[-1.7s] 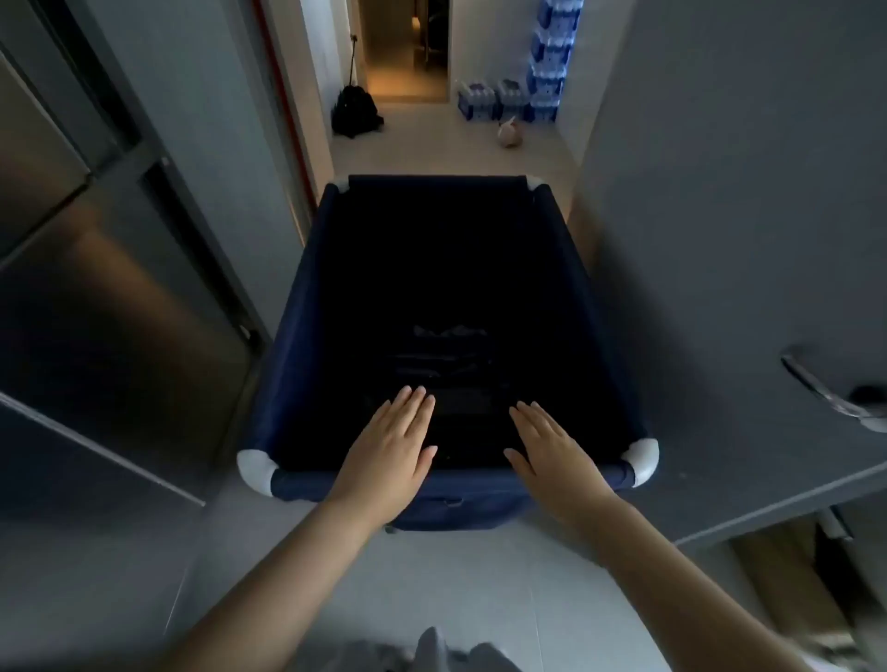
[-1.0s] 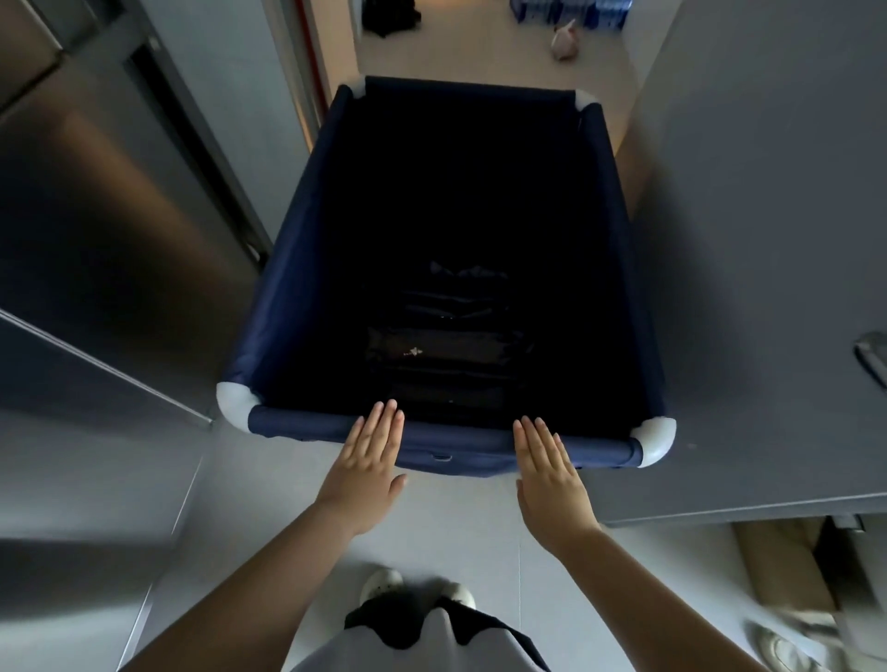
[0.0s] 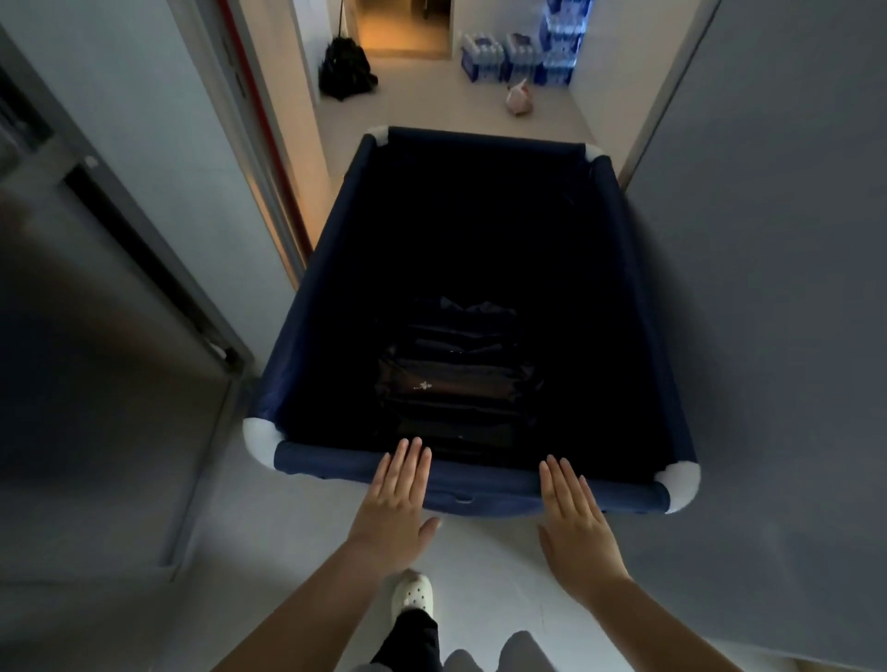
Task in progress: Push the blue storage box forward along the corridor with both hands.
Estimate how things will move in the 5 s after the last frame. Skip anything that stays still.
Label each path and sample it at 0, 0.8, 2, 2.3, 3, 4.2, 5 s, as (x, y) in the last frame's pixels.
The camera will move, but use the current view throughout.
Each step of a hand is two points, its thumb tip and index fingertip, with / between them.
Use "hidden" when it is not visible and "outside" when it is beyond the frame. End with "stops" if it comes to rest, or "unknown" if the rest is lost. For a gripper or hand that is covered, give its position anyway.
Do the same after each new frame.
blue fabric storage box: (474, 312) (484, 196) (479, 79) (483, 58) (478, 21) (459, 2) (459, 0)
left hand: (439, 527)/(423, 452) (451, 364)/(440, 316) (466, 181)/(462, 151) (467, 155)/(464, 127) (469, 103)/(465, 81) (440, 56)/(446, 46) (456, 65)/(468, 48)
right hand: (547, 549)/(549, 479) (533, 364)/(537, 322) (521, 182)/(527, 161) (519, 155)/(523, 136) (517, 105)/(516, 90) (499, 53)/(513, 48) (509, 47)/(515, 51)

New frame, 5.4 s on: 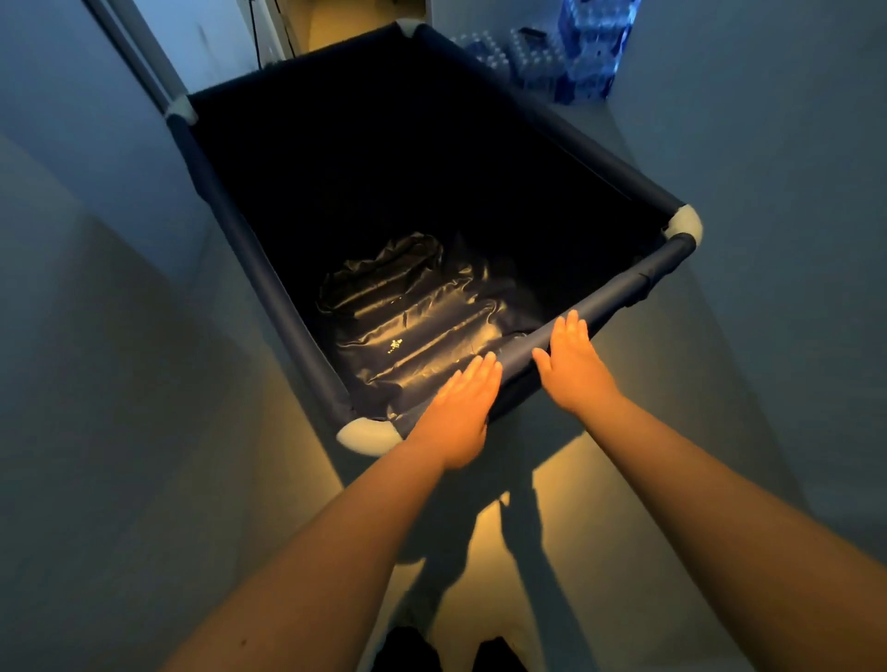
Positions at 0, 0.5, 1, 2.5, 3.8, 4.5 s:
blue fabric storage box: (416, 229) (363, 236) (350, 239) (522, 375) (710, 406) (679, 281)
left hand: (480, 410)/(494, 358) (387, 454)/(410, 388) (381, 453)/(404, 395) (627, 632)/(677, 601) (777, 643)/(851, 628) (548, 372)/(589, 346)
right hand: (538, 350)/(564, 317) (472, 404)/(513, 374) (476, 423)/(522, 402) (804, 596)/(855, 570) outside (638, 415)/(669, 416)

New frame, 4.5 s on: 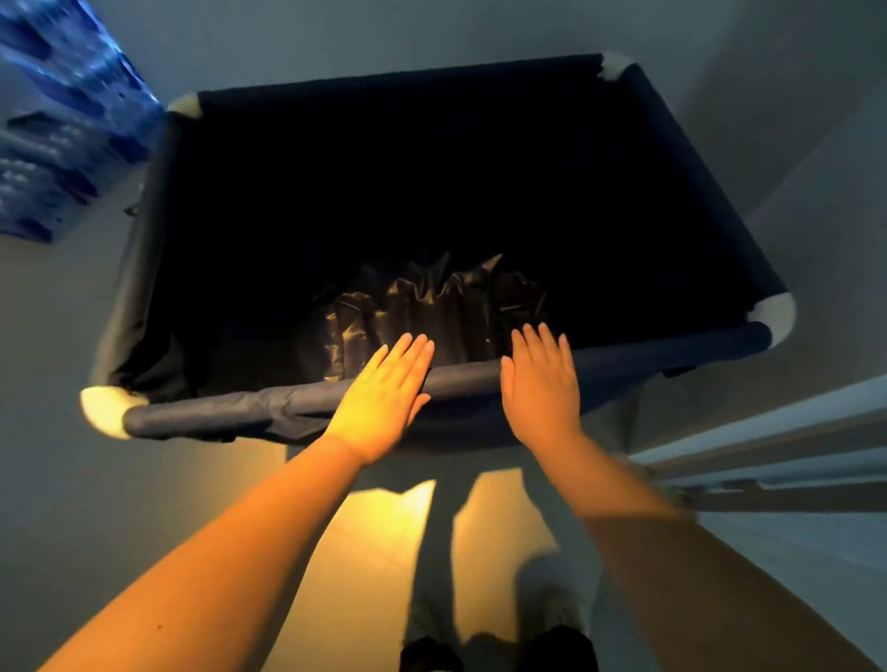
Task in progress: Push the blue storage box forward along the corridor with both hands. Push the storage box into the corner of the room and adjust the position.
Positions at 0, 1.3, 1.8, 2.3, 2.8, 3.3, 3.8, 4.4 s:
blue fabric storage box: (423, 242) (326, 128) (298, 108) (316, 129) (352, 171) (410, 223) (478, 230) (496, 161)
left hand: (420, 399)/(423, 348) (230, 187)/(235, 156) (234, 176)/(235, 146) (243, 200)/(237, 170) (271, 269)/(275, 238) (378, 360)/(395, 311) (464, 372)/(487, 318) (424, 267)/(443, 219)
right hand: (506, 357)/(517, 332) (284, 232)/(291, 190) (250, 210)/(275, 177) (270, 241)/(283, 198) (340, 307)/(342, 260) (470, 349)/(488, 312) (564, 349)/(599, 321) (489, 283)/(529, 254)

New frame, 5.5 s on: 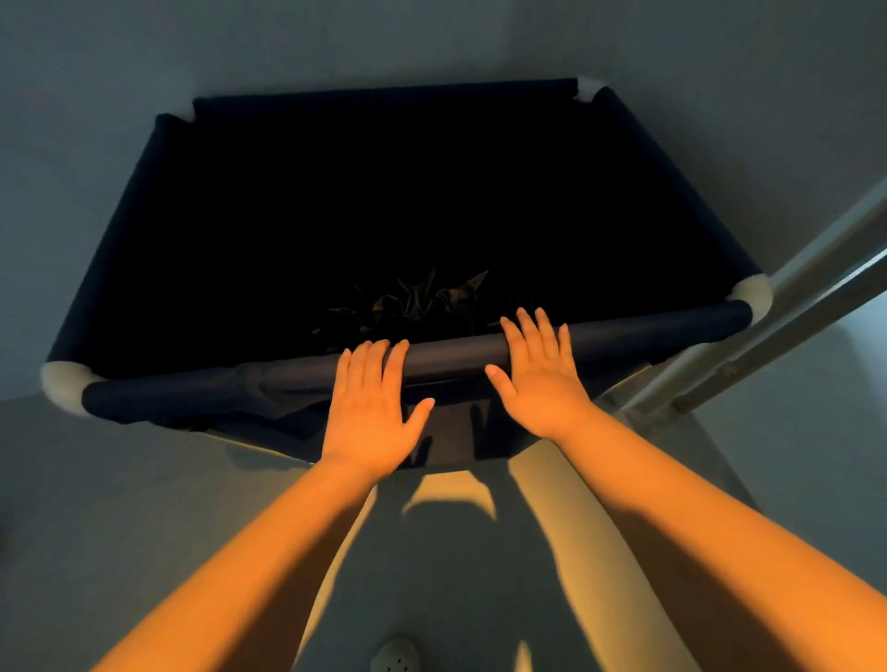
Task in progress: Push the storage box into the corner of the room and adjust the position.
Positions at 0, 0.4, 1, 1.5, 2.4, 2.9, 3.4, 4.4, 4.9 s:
blue fabric storage box: (399, 260) (403, 306) (447, 341) (510, 278) (529, 182) (521, 186) (552, 176) (524, 171) (519, 174)
left hand: (428, 395)/(399, 342) (453, 439)/(413, 377) (569, 472)/(529, 407) (657, 398)/(624, 333) (556, 320)/(540, 254) (563, 319)/(544, 253) (556, 322)/(546, 255) (451, 305)/(424, 265) (448, 302)/(425, 265)
right hand: (489, 362)/(506, 315) (515, 381)/(516, 333) (596, 369)/(596, 324) (666, 306)/(674, 272) (597, 268)/(609, 226) (601, 268)/(613, 228) (613, 262)/(607, 234) (620, 259)/(616, 240) (619, 261)/(613, 241)

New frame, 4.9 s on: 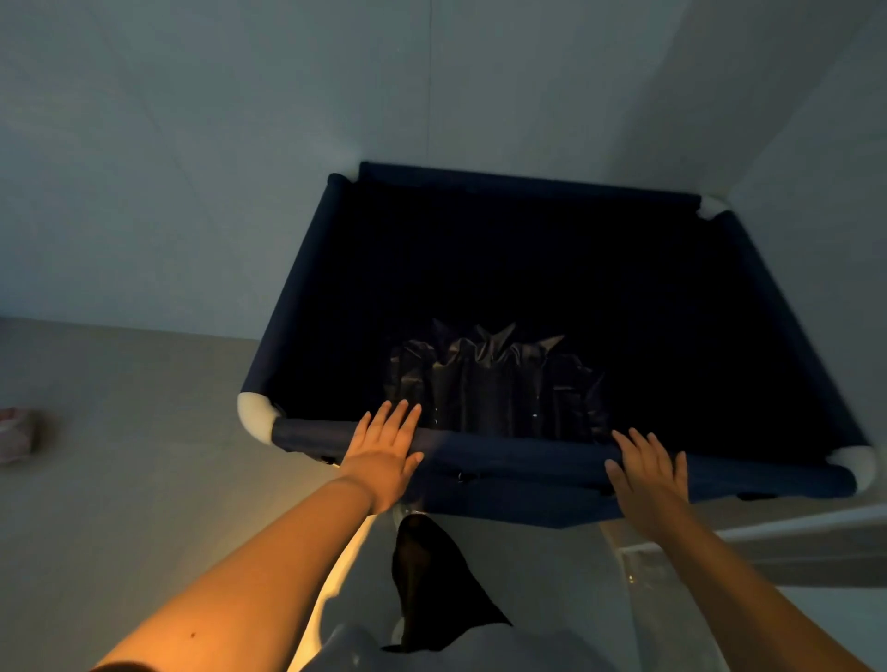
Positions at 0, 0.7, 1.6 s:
blue fabric storage box: (538, 339) (530, 339) (688, 396)
left hand: (419, 446)/(414, 401) (413, 452)/(410, 405) (617, 158)/(585, 36)
right hand: (611, 457)/(617, 430) (607, 464)/(619, 435) (841, 141)/(794, 80)

